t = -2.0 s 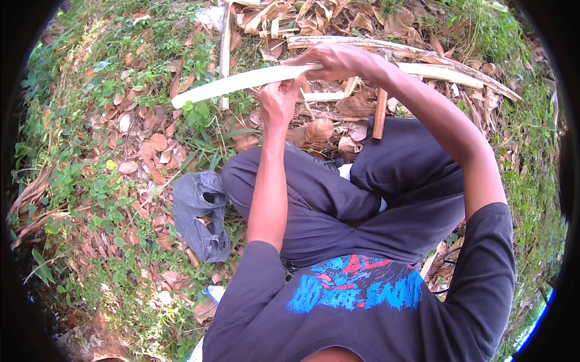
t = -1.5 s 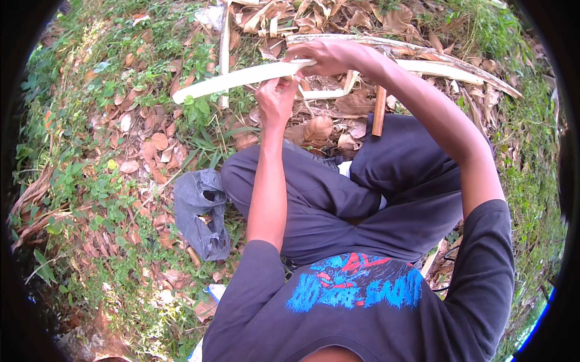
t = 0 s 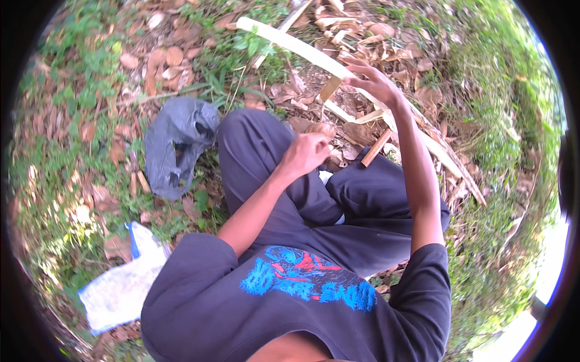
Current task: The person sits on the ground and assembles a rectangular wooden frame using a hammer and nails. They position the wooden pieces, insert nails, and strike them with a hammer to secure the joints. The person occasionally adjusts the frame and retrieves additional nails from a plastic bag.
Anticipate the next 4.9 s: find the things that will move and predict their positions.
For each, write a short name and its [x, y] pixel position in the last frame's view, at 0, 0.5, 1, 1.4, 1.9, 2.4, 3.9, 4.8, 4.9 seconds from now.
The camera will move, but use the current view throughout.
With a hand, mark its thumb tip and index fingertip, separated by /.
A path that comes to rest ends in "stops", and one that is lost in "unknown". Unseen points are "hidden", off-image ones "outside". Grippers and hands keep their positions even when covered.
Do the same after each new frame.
pale wooden frame with long slat: [355, 80] [351, 77] [354, 80] [353, 74] [344, 72] [345, 71] [356, 86] stops
dark gray plastic bag: [178, 145] [178, 145] [178, 145] [178, 145] [180, 140] [187, 136] [180, 143] stops
left hand: [329, 147]/[323, 146] [336, 155]/[334, 153] [337, 157]/[335, 156] [340, 155]/[338, 153] [180, 149]/[184, 146] [196, 128]/[191, 121] [301, 73]/[300, 65] [340, 69]/[340, 64] [340, 69]/[341, 63]

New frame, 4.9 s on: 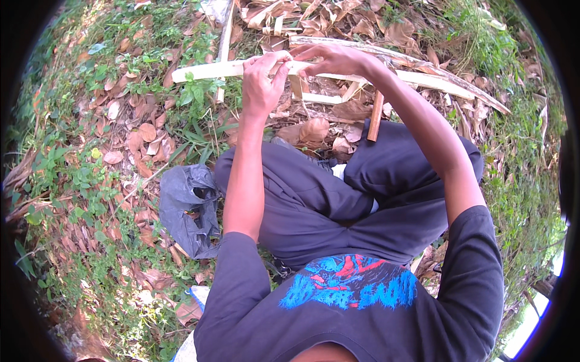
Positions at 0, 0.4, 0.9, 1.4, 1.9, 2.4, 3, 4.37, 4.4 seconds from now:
pale wooden frame with long slat: [322, 72] [322, 72] [318, 72] [320, 72] [320, 72] [329, 77] [342, 77] [291, 63] [293, 60]
claw hammer with wooden handle: [377, 106] [377, 106] [377, 106] [377, 106] [377, 106] [378, 93] [343, 131] [211, 182] [211, 182]
left hand: [291, 64]/[289, 57] [292, 63]/[289, 54] [294, 64]/[287, 58] [293, 67]/[287, 63] [278, 96]/[274, 91] [384, 113]/[375, 98] [332, 163]/[324, 148] [301, 89]/[277, 77] [306, 86]/[284, 74]
right hand: [301, 76]/[293, 63] [302, 64]/[289, 52] [292, 61]/[290, 52] [292, 62]/[290, 57] [289, 62]/[286, 56] [286, 71]/[283, 68] [281, 83]/[281, 80] [293, 60]/[285, 54] [295, 60]/[287, 54]

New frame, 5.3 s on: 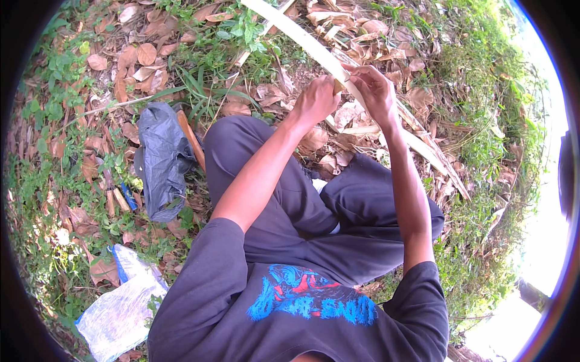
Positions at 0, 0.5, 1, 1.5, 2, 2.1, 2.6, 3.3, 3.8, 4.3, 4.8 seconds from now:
left hand: [336, 92]/[335, 85] [342, 96]/[332, 83] [343, 89]/[325, 61] [342, 92]/[337, 58] stops

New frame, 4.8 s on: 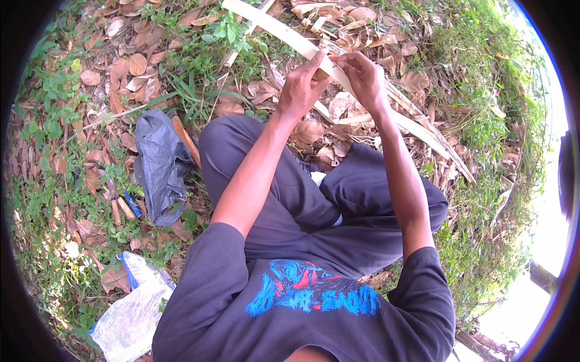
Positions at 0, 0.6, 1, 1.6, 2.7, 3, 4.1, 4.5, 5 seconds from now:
right hand: [342, 63]/[339, 60] [344, 64]/[341, 61] [344, 64]/[339, 56] [336, 64]/[333, 54] [335, 59]/[332, 47] [330, 59]/[327, 47] [333, 64]/[341, 61] [328, 63]/[335, 57] [332, 64]/[340, 65]

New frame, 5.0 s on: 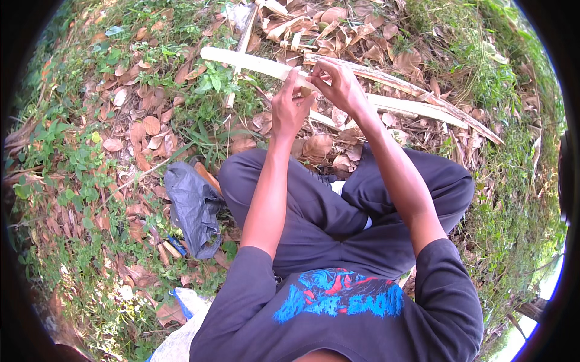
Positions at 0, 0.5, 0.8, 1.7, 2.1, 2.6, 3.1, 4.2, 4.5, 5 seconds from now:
claw hammer with wooden handle: [208, 177] [208, 177] [208, 177] [188, 199] [125, 222] [257, 109] [282, 101] [276, 98] [280, 103] [287, 104]
left hand: [315, 95]/[295, 68] [280, 102]/[249, 76] [204, 198]/[206, 206] [204, 214]/[182, 212] [148, 223]/[136, 211] [257, 129]/[248, 125] [278, 117]/[265, 107] [279, 121]/[263, 109] [281, 125]/[267, 111] [281, 130]/[268, 114]

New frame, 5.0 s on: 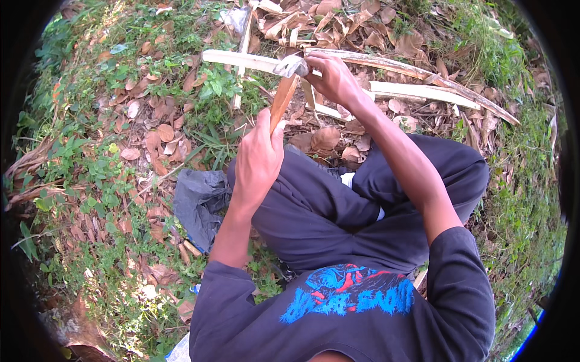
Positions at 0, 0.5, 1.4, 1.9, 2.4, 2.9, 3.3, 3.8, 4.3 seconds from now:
pale wooden frame with long slat: [328, 77] [322, 77] [317, 79] [314, 75] [324, 72] [322, 76] [324, 76] [323, 83] [327, 79]
claw hammer with wooden handle: [281, 101] [263, 102] [266, 113] [283, 104] [294, 95] [292, 97] [292, 98] [259, 111] [275, 109]
left hand: [278, 126]/[265, 112] [267, 124]/[254, 113] [271, 126]/[265, 126] [311, 92]/[281, 88] [322, 89]/[294, 86] [318, 90]/[295, 88] [318, 89]/[295, 89] [268, 109]/[272, 111] [281, 125]/[274, 129]
right hand: [305, 76]/[308, 72] [305, 73]/[305, 68] [308, 71]/[309, 68] [309, 70]/[309, 66] [314, 66]/[315, 62] [315, 71]/[316, 68] [313, 73]/[320, 70] [306, 77]/[312, 74] [302, 79]/[303, 72]

